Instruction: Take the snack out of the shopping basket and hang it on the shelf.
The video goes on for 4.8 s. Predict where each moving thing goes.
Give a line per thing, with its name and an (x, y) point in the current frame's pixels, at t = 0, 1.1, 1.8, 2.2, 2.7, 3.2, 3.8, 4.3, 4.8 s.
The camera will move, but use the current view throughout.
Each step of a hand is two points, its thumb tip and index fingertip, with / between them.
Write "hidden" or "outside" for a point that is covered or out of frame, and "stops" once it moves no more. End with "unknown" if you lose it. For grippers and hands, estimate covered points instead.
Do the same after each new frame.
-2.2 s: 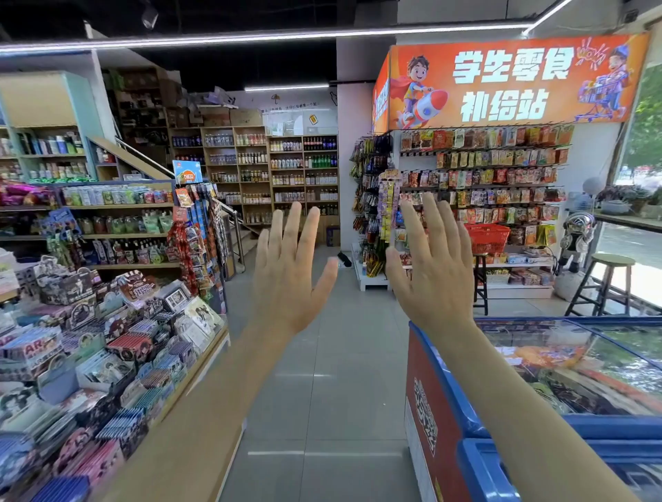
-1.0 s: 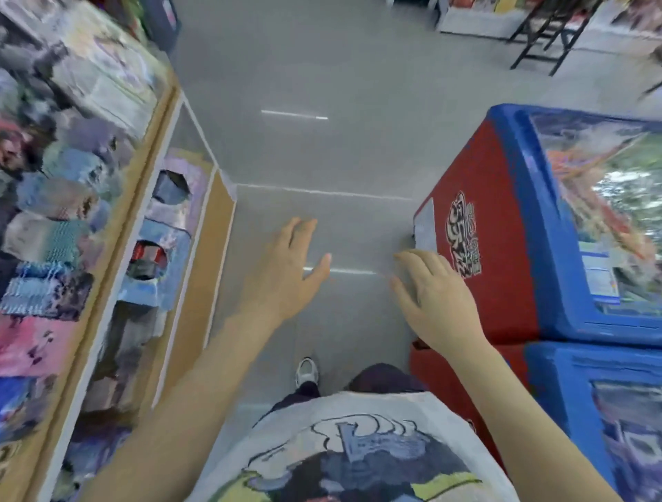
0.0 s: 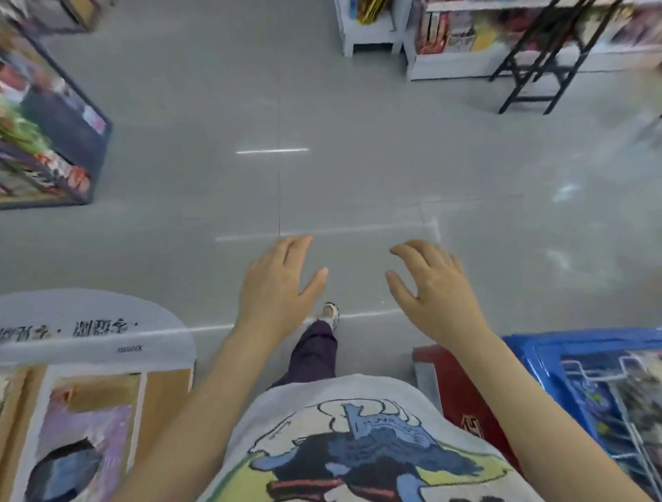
left hand: (320, 268)/(305, 245) outside outside outside outside outside outside outside outside
right hand: (395, 271)/(399, 254) outside outside outside outside outside outside outside outside

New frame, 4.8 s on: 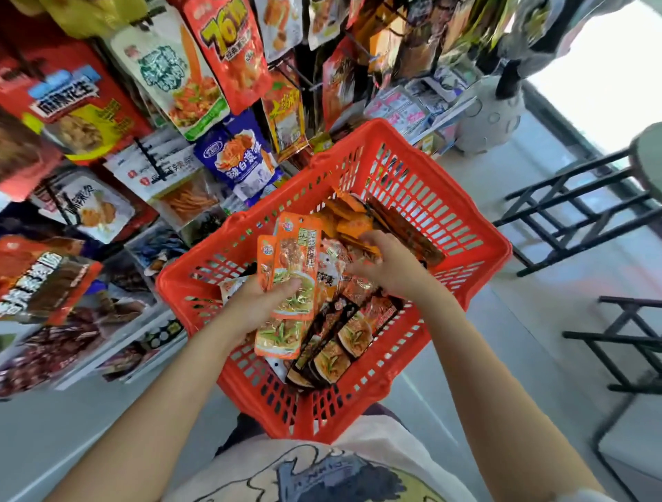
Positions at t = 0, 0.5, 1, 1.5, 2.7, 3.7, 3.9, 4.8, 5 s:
black snack packet: hidden hidden hidden (349, 326) (348, 234) (351, 211) (363, 206) (328, 230) (336, 216)
black snack packet: hidden hidden hidden hidden (360, 295) (371, 288) (373, 288) (351, 304) (338, 296)
orange snack packet: (295, 266) (317, 292) (330, 297) (320, 280) (255, 242) (244, 229) (280, 227) (232, 227) (191, 236)
orange snack packet: (279, 321) (292, 340) hidden hidden (283, 308) (249, 313) (270, 306) (278, 315) (259, 316)
white and orange konjac packet: (258, 287) (258, 287) (258, 287) (258, 287) hidden (216, 187) (258, 188) (213, 215) (174, 217)
left hand: (309, 267)/(287, 267) (327, 301)/(283, 294) (359, 347)/(320, 321) (342, 332)/(319, 315) (290, 249)/(274, 245) (274, 253)/(266, 243) (328, 254)/(290, 224) (290, 251)/(263, 252) (252, 272)/(249, 263)
right hand: (346, 267)/(360, 238) (359, 325)/(352, 287) (344, 331)/(349, 311) (332, 309)/(354, 299) (341, 247)/(348, 225) (337, 232)/(343, 204) (349, 224)/(352, 206) (324, 247)/(317, 222) (323, 230)/(327, 205)

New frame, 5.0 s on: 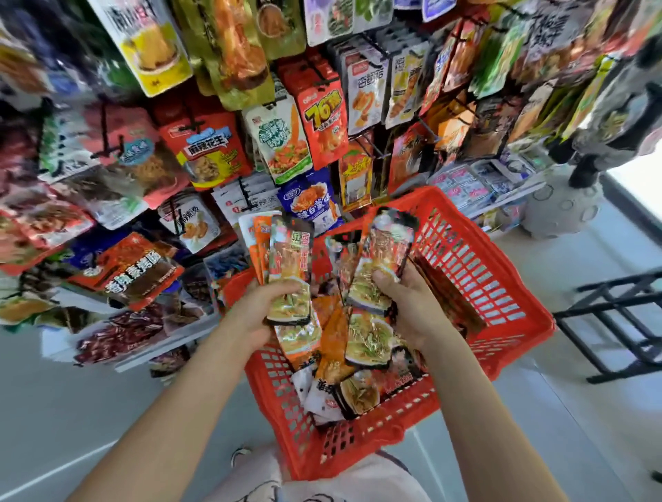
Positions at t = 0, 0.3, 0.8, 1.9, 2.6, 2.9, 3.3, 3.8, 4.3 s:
black snack packet: (381, 259) (267, 255) outside hidden hidden hidden hidden hidden hidden
black snack packet: (370, 329) (260, 337) outside outside hidden hidden hidden hidden hidden
orange snack packet: (263, 254) (205, 236) hidden hidden hidden hidden hidden hidden hidden
orange snack packet: (299, 331) hidden hidden outside hidden hidden hidden hidden hidden
white and orange konjac packet: (251, 240) (199, 231) hidden hidden hidden hidden hidden hidden hidden
left hand: (302, 292)/(301, 284) (253, 273)/(269, 274) outside unknown
right hand: (367, 266)/(375, 250) (242, 267)/(282, 237) outside unknown

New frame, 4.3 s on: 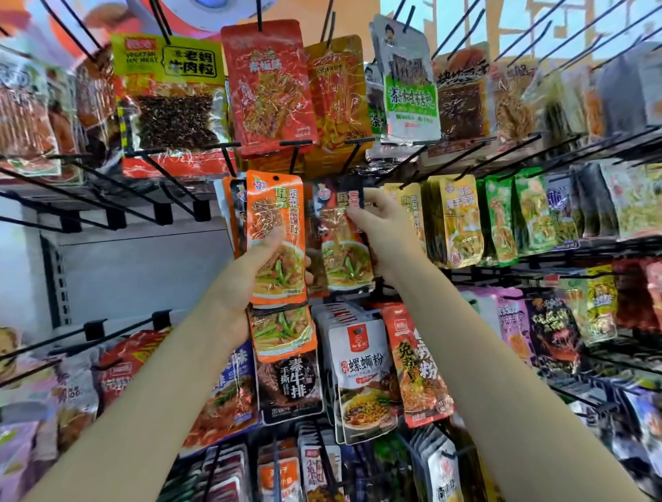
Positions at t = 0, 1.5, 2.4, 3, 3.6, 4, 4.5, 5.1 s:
black snack packet: hidden (229, 244) (227, 264) (309, 238) (359, 225) (360, 230) hidden hidden
black snack packet: hidden hidden (182, 225) (224, 249) (271, 244) (294, 253) (312, 252) (358, 220)
orange snack packet: (276, 239) (308, 240) (291, 241) (270, 243) stops
orange snack packet: hidden hidden (156, 227) (180, 224) (228, 212) (248, 216) (271, 221) (262, 225)
orange snack packet: (281, 323) (248, 331) (227, 344) (233, 339) (269, 329) (290, 331) (298, 331) (281, 310)
left hand: (287, 228)/(310, 262) (242, 225)/(263, 255) (237, 261)/(242, 252) (225, 230)/(236, 254) (287, 237)/(283, 236) (302, 251)/(298, 241) (310, 240)/(309, 239) (276, 239)/(291, 241)
right hand: (346, 207)/(345, 200) (306, 212)/(309, 201) (295, 188)/(302, 194) (298, 177)/(305, 202) (363, 167)/(361, 178) (365, 181)/(375, 178) (318, 211)/(319, 217) (358, 166)/(355, 184)

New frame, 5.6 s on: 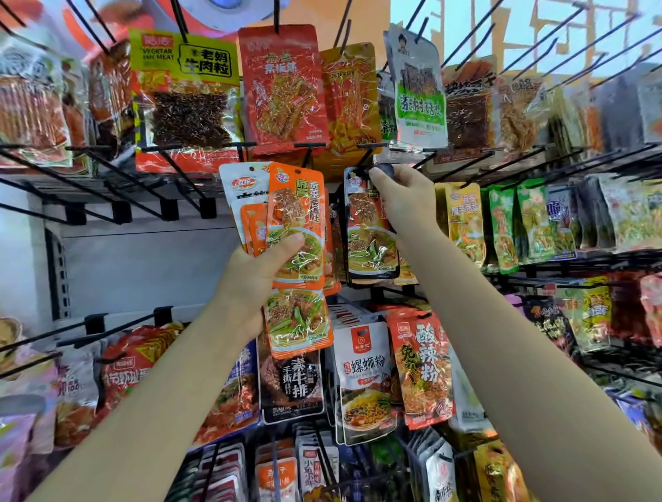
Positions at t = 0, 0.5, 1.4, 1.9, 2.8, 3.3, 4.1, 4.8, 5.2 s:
orange snack packet: (296, 226) (302, 228) (330, 243) (315, 242) hidden hidden hidden hidden hidden
orange snack packet: (296, 311) (298, 309) (249, 288) (242, 282) (317, 240) (306, 241) hidden hidden hidden
orange snack packet: (254, 233) (258, 230) (218, 233) (189, 256) (231, 281) (234, 278) (312, 239) (284, 249) (284, 249)
white and orange konjac packet: hidden hidden hidden hidden hidden (195, 247) (225, 269) (240, 276) (268, 250)
white and orange konjac packet: (245, 202) (250, 197) (213, 204) (180, 203) (204, 209) (186, 207) (193, 216) (206, 224) (145, 246)
left hand: (304, 240)/(305, 235) (307, 239)/(305, 230) (253, 248)/(266, 252) (237, 242)/(246, 239) (238, 247)/(255, 254) (245, 244)/(246, 239) (233, 238)/(247, 234) (234, 236)/(246, 243) (156, 242)/(168, 247)
right hand: (371, 169)/(368, 176) (374, 177)/(370, 191) (331, 192)/(324, 200) (315, 193)/(324, 194) (320, 191)/(314, 205) (318, 183)/(334, 182) (312, 181)/(321, 209) (243, 223)/(246, 230) (259, 192)/(250, 200)

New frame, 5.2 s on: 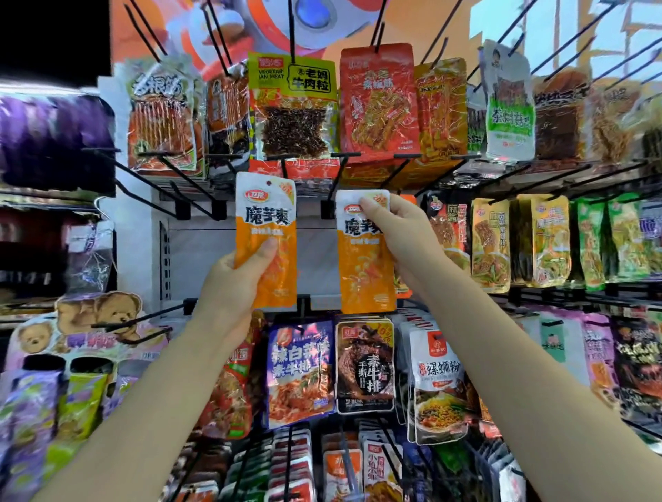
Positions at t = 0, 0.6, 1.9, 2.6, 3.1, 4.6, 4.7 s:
white and orange konjac packet: (365, 252) (298, 236) (347, 234) (345, 240) hidden hidden hidden
white and orange konjac packet: (266, 241) (226, 248) (276, 247) (290, 246) (337, 244) (343, 239) (342, 240)
left hand: (276, 238)/(283, 243) (229, 245)/(235, 252) (285, 245)/(287, 247) (298, 246)/(299, 243) (342, 241)/(339, 237) (336, 236)/(321, 246) (336, 230)/(319, 227)
right hand: (362, 198)/(353, 205) (285, 182)/(290, 188) (337, 182)/(340, 189) (351, 178)/(347, 183) (333, 184)/(338, 204) (364, 195)/(372, 187) (371, 219)/(381, 197)

